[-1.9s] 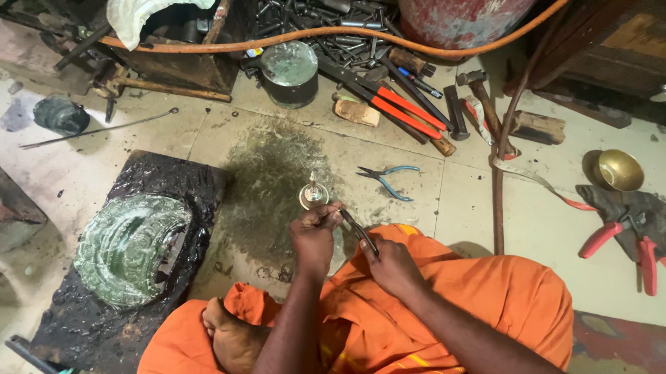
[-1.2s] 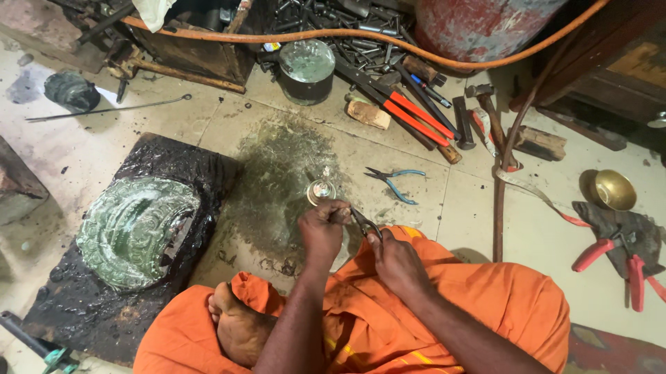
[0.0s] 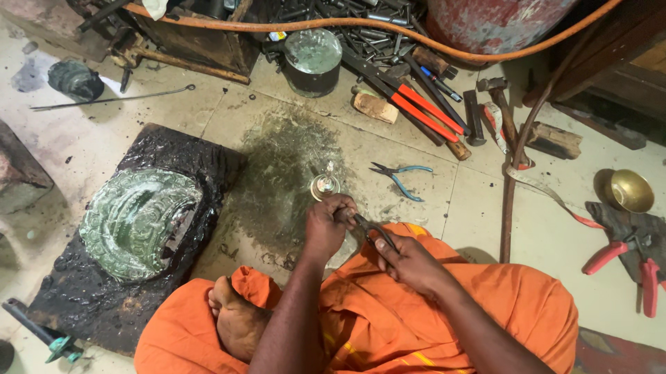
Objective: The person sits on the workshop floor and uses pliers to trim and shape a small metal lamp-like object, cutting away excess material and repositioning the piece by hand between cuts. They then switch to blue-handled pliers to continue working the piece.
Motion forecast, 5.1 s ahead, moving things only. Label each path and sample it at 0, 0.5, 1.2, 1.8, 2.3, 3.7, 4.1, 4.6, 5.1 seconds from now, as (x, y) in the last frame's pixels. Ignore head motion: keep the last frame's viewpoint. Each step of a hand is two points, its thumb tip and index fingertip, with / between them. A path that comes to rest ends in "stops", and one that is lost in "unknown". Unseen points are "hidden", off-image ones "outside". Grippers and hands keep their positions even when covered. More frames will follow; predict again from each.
dark metal snips: (375, 233) (370, 232) (374, 232) (389, 210) (380, 205) hidden (395, 216) stops
small silver wire coil: hidden hidden hidden (344, 209) (361, 236) (362, 228) stops
small silver wire ring: (350, 214) (349, 216) (354, 215) hidden hidden (335, 190) (329, 190) (321, 181) (321, 181)
left hand: (348, 210)/(355, 209) (349, 210)/(357, 211) (350, 212)/(359, 210) (338, 209)/(345, 201) (362, 233)/(363, 198) (302, 197)/(297, 189) (317, 194)/(316, 179) stops
right hand: (376, 240)/(368, 243) (378, 240)/(385, 251) (373, 233)/(386, 249) (394, 221)/(401, 220) (372, 231)/(368, 224) (341, 188)/(338, 186) (334, 187)/(331, 183) stops

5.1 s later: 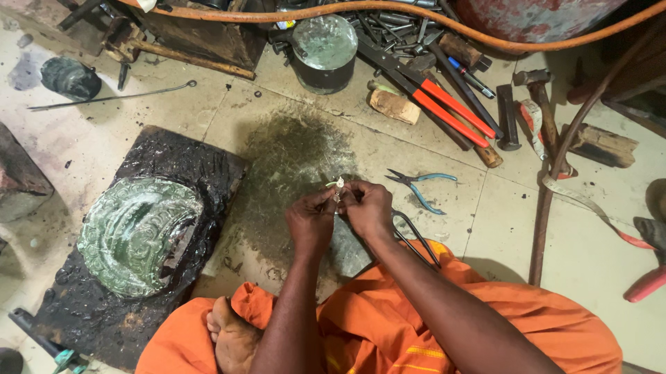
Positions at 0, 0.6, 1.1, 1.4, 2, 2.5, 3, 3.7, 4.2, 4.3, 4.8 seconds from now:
left hand: (332, 196)/(331, 185) (332, 198)/(332, 187) (334, 196)/(331, 181) (338, 198)/(338, 184) (339, 198)/(342, 186) (341, 198)/(341, 186) (342, 199)/(340, 188) (340, 199)/(338, 185) (316, 190)/(307, 172) (307, 186)/(296, 169) (270, 330)/(274, 300)
right hand: (343, 190)/(341, 190) (346, 189)/(344, 185) (353, 198)/(351, 190) (353, 204)/(357, 188) (352, 200)/(358, 190) (352, 201)/(358, 190) (352, 202)/(356, 190) (351, 202)/(356, 191) (374, 199)/(375, 180) (385, 205)/(387, 188) (396, 316)/(389, 299)

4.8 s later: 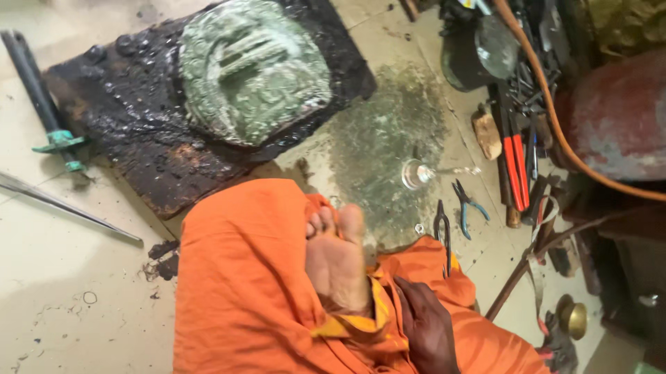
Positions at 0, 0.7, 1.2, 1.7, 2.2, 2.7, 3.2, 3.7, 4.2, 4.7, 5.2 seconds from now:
blue-handled pliers: (467, 206) (467, 206) (467, 206) (467, 206) (460, 201) (451, 205) (447, 211) (445, 201) (436, 199) (435, 199) (452, 212)
left hand: (383, 254)/(381, 230) (377, 244)/(348, 242) (360, 229)/(351, 220) (364, 184)/(363, 162) (388, 193)/(391, 146) (389, 187)/(399, 161) (401, 195)/(400, 163) (403, 195)/(406, 167) (403, 194)/(407, 169) (403, 194)/(406, 166) (395, 187)/(415, 158)
right hand: (399, 296)/(398, 280) (423, 314)/(421, 300) (370, 285)/(372, 274) (369, 264)/(363, 254) (440, 212)/(460, 192) (435, 214)/(448, 211) (432, 221)/(440, 221) (411, 228)/(431, 206) (409, 223)/(425, 204) (409, 224)/(425, 204) (435, 222)/(437, 217)

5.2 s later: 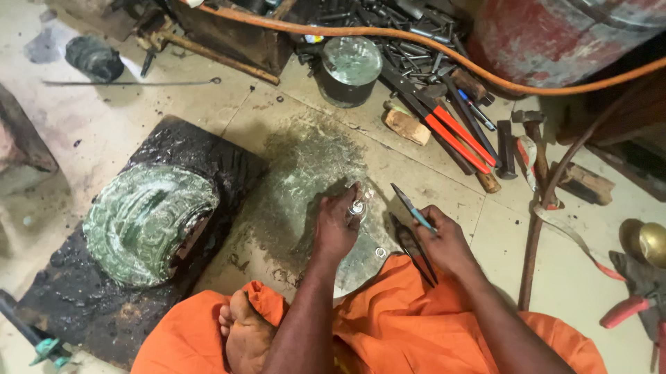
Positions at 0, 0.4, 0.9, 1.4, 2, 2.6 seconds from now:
small silver lamp-like piece: (357, 206) (352, 211) (336, 211) (217, 366) outside outside
blue-handled pliers: (416, 213) (412, 219) (414, 229) (358, 342) outside outside
left hand: (358, 216)/(357, 182) (352, 225)/(350, 190) (349, 216)/(338, 199) (263, 339)/(234, 328) outside/(257, 370) outside/(263, 371)
right hand: (415, 227)/(416, 220) (403, 227)/(402, 232) (410, 238)/(409, 244) (366, 364)/(370, 340) outside outside

